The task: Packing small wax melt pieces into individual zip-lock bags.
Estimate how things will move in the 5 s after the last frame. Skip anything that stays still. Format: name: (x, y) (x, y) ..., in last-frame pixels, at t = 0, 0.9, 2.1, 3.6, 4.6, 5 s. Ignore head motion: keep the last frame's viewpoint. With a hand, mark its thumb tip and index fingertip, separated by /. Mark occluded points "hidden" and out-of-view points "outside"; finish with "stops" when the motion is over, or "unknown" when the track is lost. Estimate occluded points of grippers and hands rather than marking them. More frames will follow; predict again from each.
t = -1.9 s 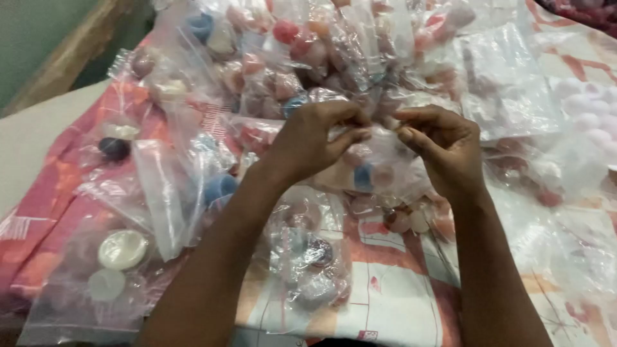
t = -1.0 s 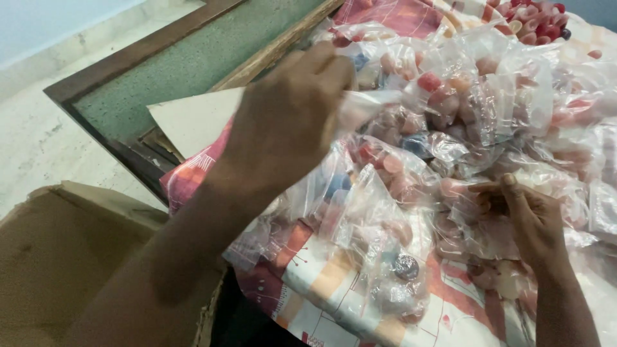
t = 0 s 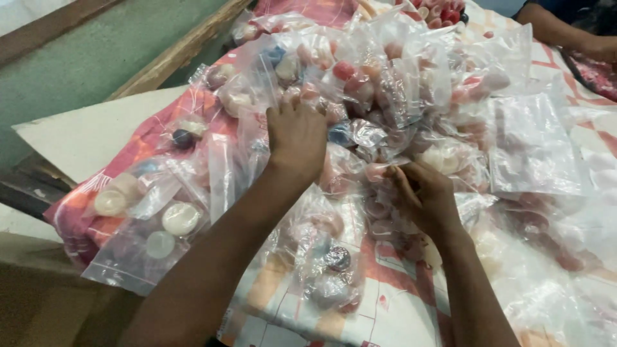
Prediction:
zip bag with red and peach wax melts: (335, 172) (403, 184) (409, 173) (403, 179) (192, 172) (192, 172)
left hand: (314, 135)/(319, 120) (406, 148)/(404, 146) (405, 138)/(405, 134) (407, 147)/(411, 130) (184, 200)/(190, 184) (298, 193)/(292, 170)
right hand: (394, 173)/(391, 171) (437, 159)/(429, 159) (448, 157)/(449, 146) (438, 163)/(436, 153) (423, 172)/(418, 170) (413, 208)/(413, 189)

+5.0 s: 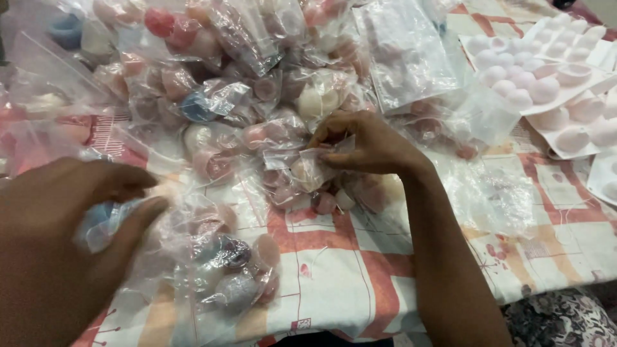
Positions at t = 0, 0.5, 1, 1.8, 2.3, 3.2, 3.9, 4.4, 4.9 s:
zip bag with yellow and bright pink wax melts: (307, 171) (314, 157) (303, 138) (313, 138) (300, 150) (301, 148) (299, 150) (301, 150) (306, 152)
left hand: (168, 210)/(149, 183) (294, 126)/(293, 132) (295, 120)/(286, 103) (291, 114)/(302, 113) (284, 108)/(280, 100) (278, 106)/(282, 100) (291, 114)/(288, 97) (277, 121)/(287, 113) (307, 133)/(298, 121)
right hand: (319, 164)/(312, 144) (339, 112)/(333, 95) (341, 103)/(339, 89) (364, 106)/(357, 104) (342, 108)/(340, 94) (353, 97)/(348, 93) (334, 111)/(328, 99) (349, 109)/(339, 103) (344, 109)/(336, 105)

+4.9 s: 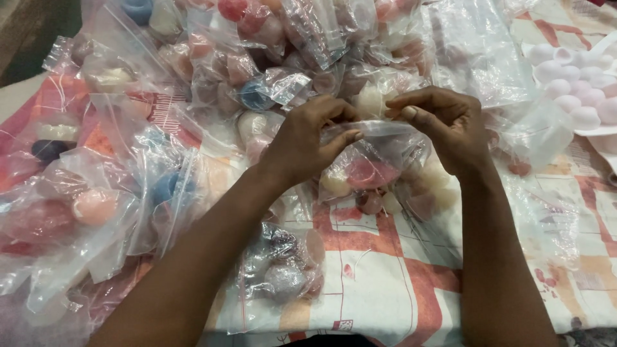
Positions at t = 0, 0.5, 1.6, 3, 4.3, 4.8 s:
zip bag with yellow and bright pink wax melts: (368, 160) (363, 158) (216, 112) hidden hidden hidden
zip bag with dusty pink wax melts: hidden hidden (332, 135) (355, 141) (340, 125) (379, 100)
left hand: (362, 137)/(353, 123) (355, 128)/(358, 117) (176, 75)/(175, 75) (344, 145)/(345, 139) (299, 81)/(306, 86) (368, 151)/(354, 118)
right hand: (406, 117)/(396, 111) (388, 127)/(384, 119) (393, 96)/(366, 123) (438, 79)/(405, 101) (357, 169)/(361, 140) (391, 133)/(391, 105)

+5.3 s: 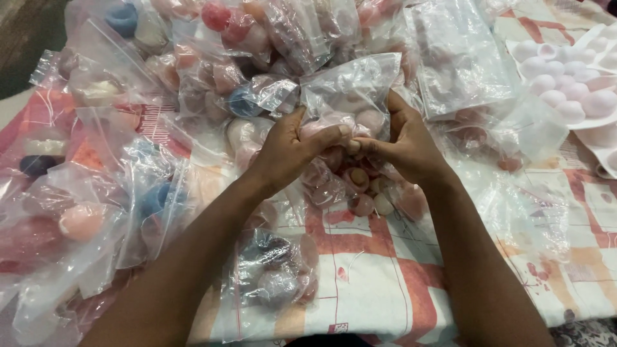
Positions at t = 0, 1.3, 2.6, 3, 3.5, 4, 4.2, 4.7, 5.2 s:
zip bag with dusty pink wax melts: (347, 108) (341, 104) (336, 126) (326, 127) (314, 124) (302, 126) (303, 127) stops
left hand: (337, 131)/(325, 117) (305, 101)/(312, 96) (316, 107)/(293, 66) (303, 94)/(297, 85) (285, 81)/(279, 68) (289, 88)/(280, 73) (296, 96)/(288, 83) (289, 88)/(288, 77) (288, 91)/(287, 79)
right hand: (356, 145)/(359, 97) (360, 109)/(358, 107) (387, 92)/(397, 111) (366, 101)/(388, 83) (338, 82)/(345, 74) (320, 79)/(330, 62) (329, 81)/(339, 72) (322, 86)/(327, 71) (332, 80)/(333, 73)

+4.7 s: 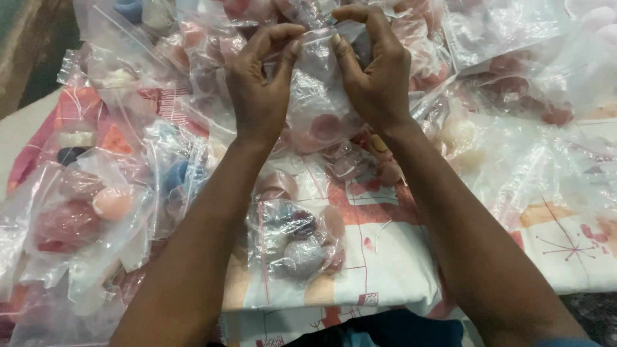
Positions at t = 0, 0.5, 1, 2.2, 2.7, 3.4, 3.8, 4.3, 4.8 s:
zip bag with dusty pink wax melts: (320, 94) (321, 95) (331, 89) (344, 89) (346, 108) (340, 77) (329, 87) (326, 87) (322, 90)
left hand: (301, 44)/(299, 31) (301, 47)/(298, 35) (304, 49)/(300, 39) (313, 50)/(309, 44) (309, 59)/(290, 78) (308, 45)/(305, 40) (302, 42)/(301, 27) (304, 41)/(302, 29) (300, 42)/(284, 21)
right hand: (337, 38)/(341, 20) (348, 31)/(348, 21) (356, 26)/(360, 12) (394, 103)/outside (348, 171)/(369, 119) (333, 55)/outside (344, 53)/(360, 17) (353, 45)/(362, 38) (349, 49)/(354, 39)

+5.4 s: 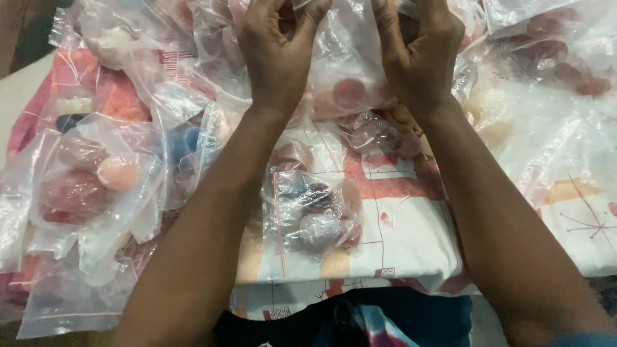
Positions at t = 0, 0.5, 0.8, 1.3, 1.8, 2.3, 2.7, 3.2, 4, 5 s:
zip bag with dusty pink wax melts: (347, 60) (347, 58) (347, 58) (355, 61) (353, 60) (358, 66) (367, 65) (353, 60) (355, 50) (350, 58)
left hand: (325, 2)/(309, 5) outside/(316, 3) outside/(317, 5) (335, 5)/outside outside (347, 3)/outside (360, 1)/outside outside (339, 10)/outside (296, 1)/(320, 19)
right hand: outside (388, 2)/outside outside outside outside outside outside/(388, 12) (360, 50)/outside (404, 7)/outside (410, 12)/(388, 8)

